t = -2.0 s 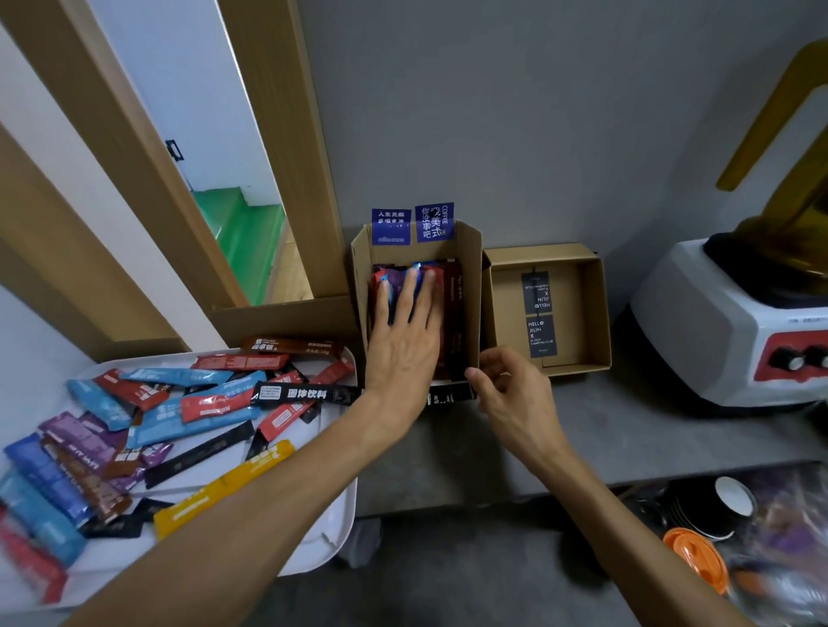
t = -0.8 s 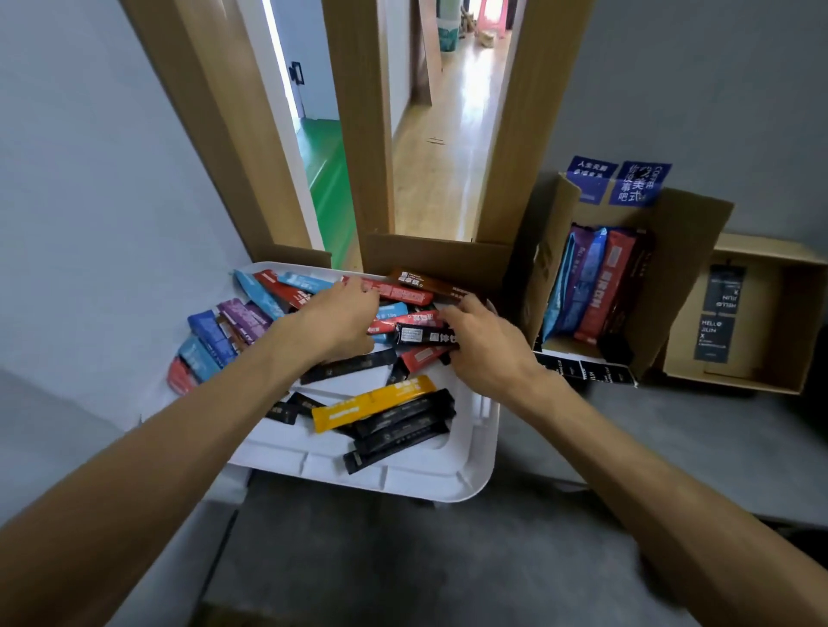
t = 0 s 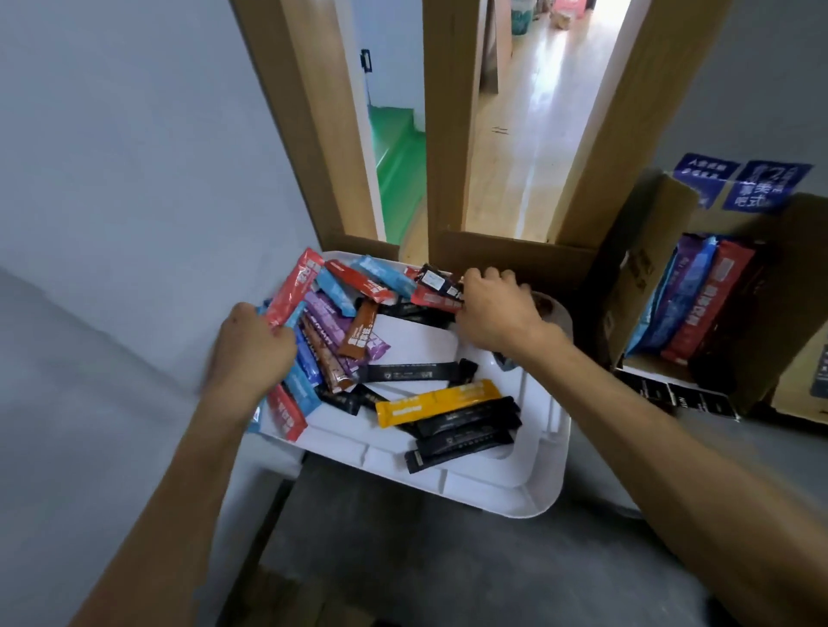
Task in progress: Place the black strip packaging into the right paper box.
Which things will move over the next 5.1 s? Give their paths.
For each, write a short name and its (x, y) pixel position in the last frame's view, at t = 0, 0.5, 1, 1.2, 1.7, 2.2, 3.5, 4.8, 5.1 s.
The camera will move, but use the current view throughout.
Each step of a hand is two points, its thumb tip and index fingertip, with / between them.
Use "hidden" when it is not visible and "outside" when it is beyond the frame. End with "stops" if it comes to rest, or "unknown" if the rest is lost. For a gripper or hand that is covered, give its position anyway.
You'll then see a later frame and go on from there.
black sachet with white lettering: (444, 286) (444, 286) (432, 305) (462, 308) (479, 306) (792, 416) outside outside outside
red sachet: (294, 287) (291, 297) (398, 315) (437, 324) (456, 294) (770, 385) outside outside outside
red sachet: hidden hidden (415, 282) (460, 293) (599, 329) (796, 378) outside outside outside
light blue sachet: (363, 335) (297, 333) (280, 380) (280, 380) (305, 318) (682, 374) outside stops
light blue sachet: (292, 314) (299, 311) (271, 345) (271, 345) (311, 303) (762, 386) outside (810, 275) outside
left hand: (282, 328)/(266, 323) (286, 319)/(266, 294) (396, 371)/(388, 349) (403, 386)/(369, 348) (317, 338)/(302, 327) (657, 390)/(645, 398) outside (668, 332)/(713, 291) (686, 325)/(761, 266)
right hand: (461, 316)/(473, 291) (454, 314)/(456, 293) (374, 309)/(377, 300) (418, 312)/(418, 312) (444, 318)/(449, 300) (742, 357)/(721, 338) outside outside outside

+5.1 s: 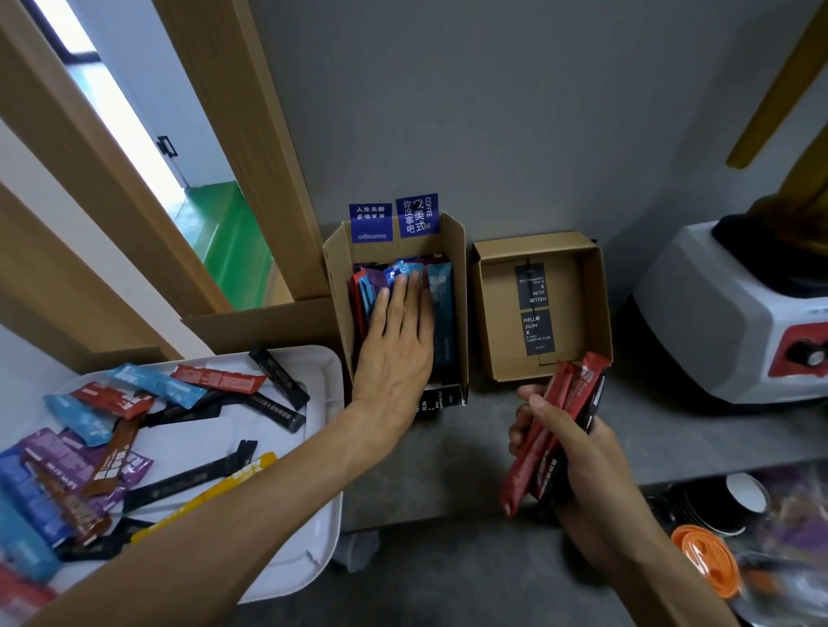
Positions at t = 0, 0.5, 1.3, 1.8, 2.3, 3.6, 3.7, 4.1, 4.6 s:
black sachet with white lettering: (576, 442) (546, 439) (579, 454) (538, 464) (552, 475) (520, 498) (518, 502) (505, 498) (542, 506)
red sachet: (537, 437) (506, 425) (441, 311) (437, 320) stops
red sachet: (578, 407) (544, 401) (572, 426) (513, 448) (536, 465) (475, 471) (453, 440) (402, 420) (351, 307)
brown sachet: hidden hidden (543, 442) (483, 430) (406, 313) (395, 317) stops
light blue sachet: (411, 287) (417, 320) stops
left hand: (411, 338)/(421, 280) (505, 440)/(508, 435) (439, 339)/(435, 290) (469, 380)/(474, 381) (419, 306)/(423, 258) (478, 395)/(483, 399) (447, 376)/(449, 375) (439, 431)/(435, 409) (346, 292)/(353, 272)
right hand: (536, 403)/(519, 385) (513, 395)/(485, 391) (539, 414)/(527, 411) (486, 448)/(481, 425) (508, 449)/(498, 440) (477, 480)/(464, 471) (471, 481)/(462, 470) (453, 477)/(447, 477) (500, 475)/(484, 467)

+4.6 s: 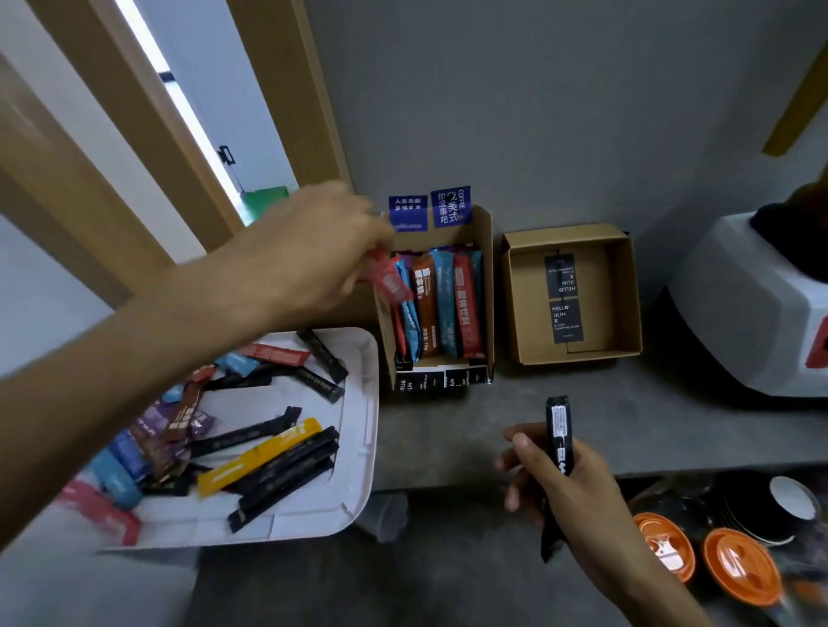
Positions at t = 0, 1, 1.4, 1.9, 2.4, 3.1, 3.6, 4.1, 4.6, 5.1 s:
black sachet with white lettering: (558, 472) (584, 499) (595, 493) (528, 441) (486, 426) (423, 302) (419, 299) (420, 308) stops
red sachet: (387, 277) (402, 321) (403, 314) (396, 304) stops
brown sachet: (184, 411) (184, 411) (184, 411) (184, 411) (184, 411) (184, 411) (184, 411) (184, 411) (157, 391) (133, 372)
red sachet: (101, 512) (101, 512) (101, 512) (101, 512) (101, 512) (101, 512) (101, 512) (101, 512) (86, 518) (65, 441)
left hand: (383, 267)/(390, 251) (411, 284)/(429, 243) (427, 322)/(436, 305) (522, 386)/(524, 388) (474, 431)/(473, 419) (441, 314)/(425, 298) (437, 338)/(426, 307) (257, 404)/(252, 405) (118, 484)/(96, 478) (96, 438)/(95, 454)
right hand: (518, 441)/(505, 436) (534, 470)/(529, 466) (546, 459)/(537, 472) (522, 459)/(510, 466) (501, 441)/(499, 416) (543, 443)/(539, 423) (549, 447)/(541, 430) (421, 434)/(412, 433) (134, 407)/(168, 388) (148, 394)/(158, 386)

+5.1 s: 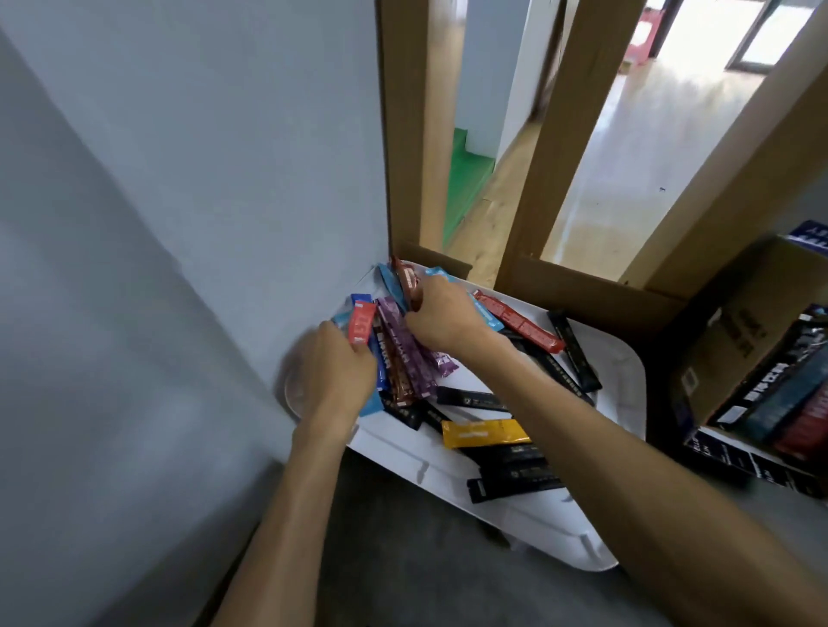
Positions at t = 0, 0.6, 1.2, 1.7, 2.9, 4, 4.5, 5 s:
light blue sachet: (391, 287) (441, 266) (507, 239) (655, 312) (825, 365) outside stops
brown sachet: (409, 284) (358, 274) (552, 241) (760, 305) outside outside (826, 408) outside
red sachet: (358, 330) (366, 335) (492, 303) (740, 418) outside outside outside outside
light blue sachet: hidden hidden (536, 284) (737, 393) outside outside outside outside
brown sachet: (393, 366) (401, 385) (461, 370) hidden outside hidden outside outside
purple sachet: (405, 346) (417, 373) (476, 372) (717, 468) outside outside outside outside
dark blue sachet: (375, 346) (384, 319) (548, 295) (789, 377) outside outside outside outside
left hand: (360, 332)/(352, 345) (366, 325)/(365, 309) (440, 306)/(455, 310) (713, 243)/(721, 230) (797, 440)/outside outside outside outside
right hand: (412, 311)/(417, 307) (376, 347)/(376, 332) (487, 292)/(493, 284) (671, 380)/(700, 370) outside outside outside outside

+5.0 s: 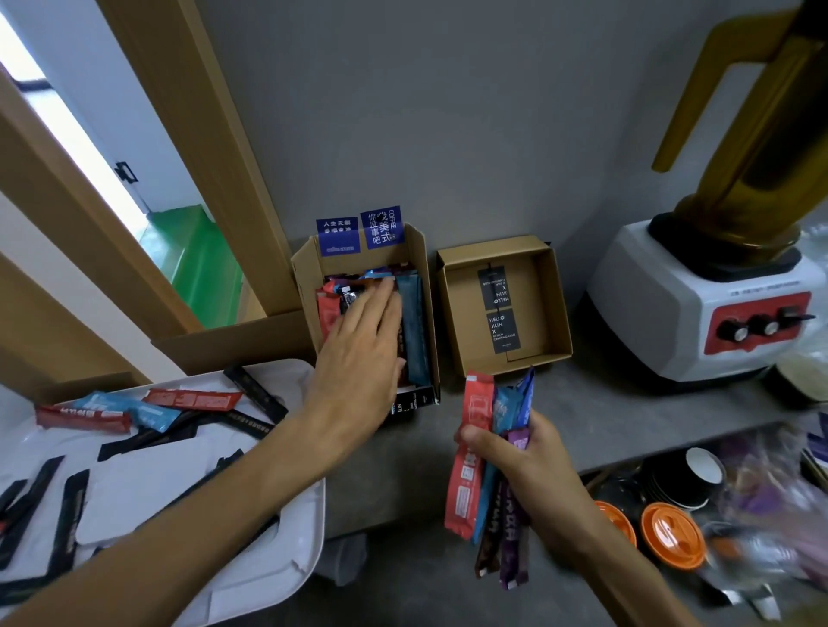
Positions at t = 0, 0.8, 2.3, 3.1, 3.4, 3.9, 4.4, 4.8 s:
red sachet: (470, 455) (432, 421) (391, 346) (373, 368) stops
light blue sachet: (495, 452) (458, 465) (506, 479) (487, 465) (486, 431) (389, 346) (395, 342) (397, 336)
brown sachet: (493, 524) (466, 525) (508, 538) (489, 527) (485, 515) (505, 547) (516, 543) (509, 540)
purple sachet: (514, 511) (487, 510) (530, 525) (512, 511) (508, 506) (526, 537) (539, 533) (531, 529)
purple sachet: hidden hidden hidden hidden (526, 401) (527, 438) (538, 431) (530, 428)
dark blue sachet: (521, 407) (504, 401) (549, 412) (540, 400) (535, 422) (540, 448) (550, 444) (543, 441)
left hand: (402, 361)/(401, 294) (429, 489)/(430, 489) (397, 366)/(395, 296) (469, 435)/(463, 434) (424, 455)/(439, 437) (378, 308)/(376, 313) (400, 389)/(391, 317) (405, 374)/(386, 291)
right hand: (462, 434)/(469, 416) (443, 426)/(444, 420) (492, 439)/(486, 419) (477, 419)/(477, 409) (497, 403)/(492, 399) (499, 440)/(493, 433) (512, 440)/(503, 426) (504, 437)/(495, 425)

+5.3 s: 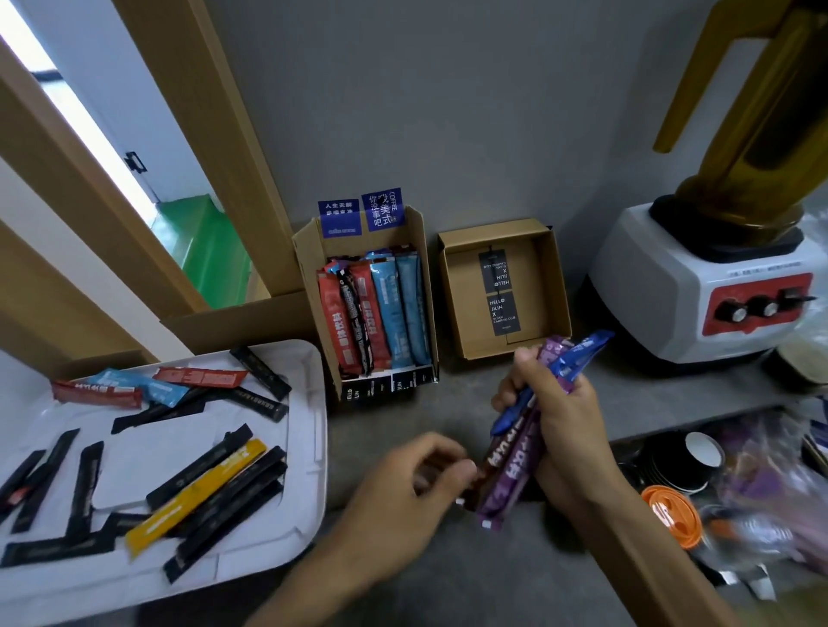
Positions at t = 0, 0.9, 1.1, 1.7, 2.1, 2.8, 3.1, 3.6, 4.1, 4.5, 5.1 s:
brown sachet: (492, 468) (366, 322) (408, 317) stops
purple sachet: (516, 459) (484, 426) (488, 434) (494, 442) (494, 413) (390, 324) (391, 321) (396, 325) (388, 316) stops
purple sachet: (543, 375) (525, 362) (530, 365) (531, 369) (547, 358) (499, 424) (494, 423) (475, 430) (435, 441) (434, 409) (493, 407)
dark blue sachet: (552, 381) (535, 362) (537, 371) (536, 378) (548, 366) (523, 395) (514, 398) (483, 412) (377, 382) (385, 413) (368, 308)
left hand: (475, 465)/(473, 464) (353, 294)/(361, 305) (407, 282)/(413, 283) (409, 348)/(397, 271) (459, 431)/(450, 431) (393, 282)/(397, 275) (397, 328)/(385, 259) (399, 341)/(389, 260) (357, 341)/(360, 345) (366, 405)/(366, 375) (368, 319)/(370, 322)
right hand: (517, 354)/(517, 366) (523, 321)/(515, 335) (522, 330)/(514, 345) (519, 338)/(509, 351) (541, 323)/(529, 337) (509, 359)/(495, 373) (491, 365)/(485, 386) (454, 392)/(451, 406) (391, 423)/(395, 415) (389, 421)/(391, 412) (469, 382)/(456, 380)

